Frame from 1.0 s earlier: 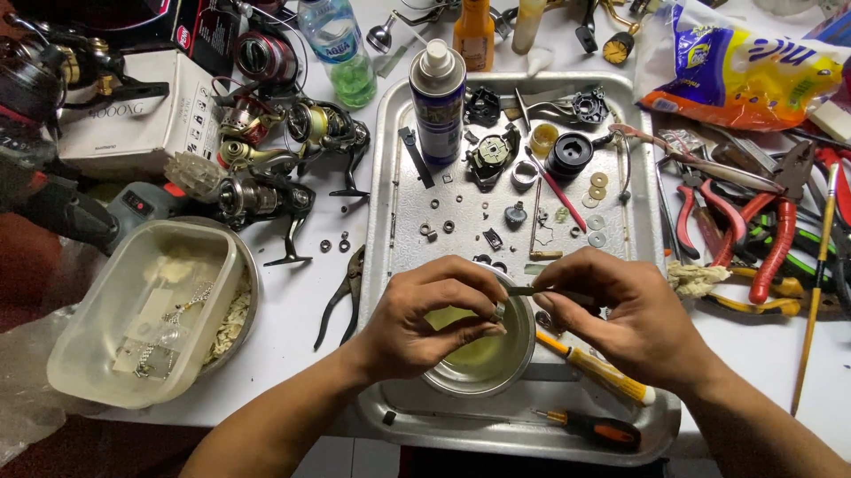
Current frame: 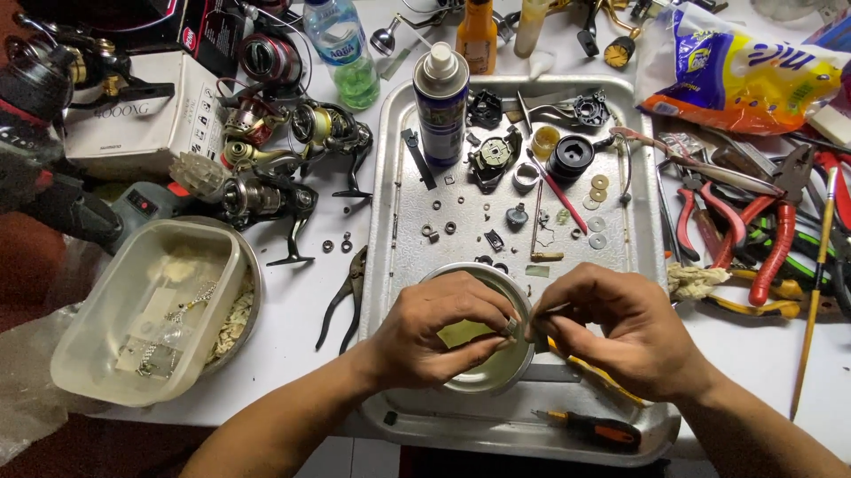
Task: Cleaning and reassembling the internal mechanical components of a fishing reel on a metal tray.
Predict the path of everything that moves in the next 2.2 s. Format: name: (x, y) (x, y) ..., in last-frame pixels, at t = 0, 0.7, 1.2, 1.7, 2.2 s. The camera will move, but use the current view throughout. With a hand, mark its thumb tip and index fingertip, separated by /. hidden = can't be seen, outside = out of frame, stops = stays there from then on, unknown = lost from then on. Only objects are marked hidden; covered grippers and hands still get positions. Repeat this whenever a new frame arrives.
small dark green sandpaper piece: (537, 328) (519, 318) stops
right hand: (548, 325)/(539, 315) (522, 330)/(519, 321) stops

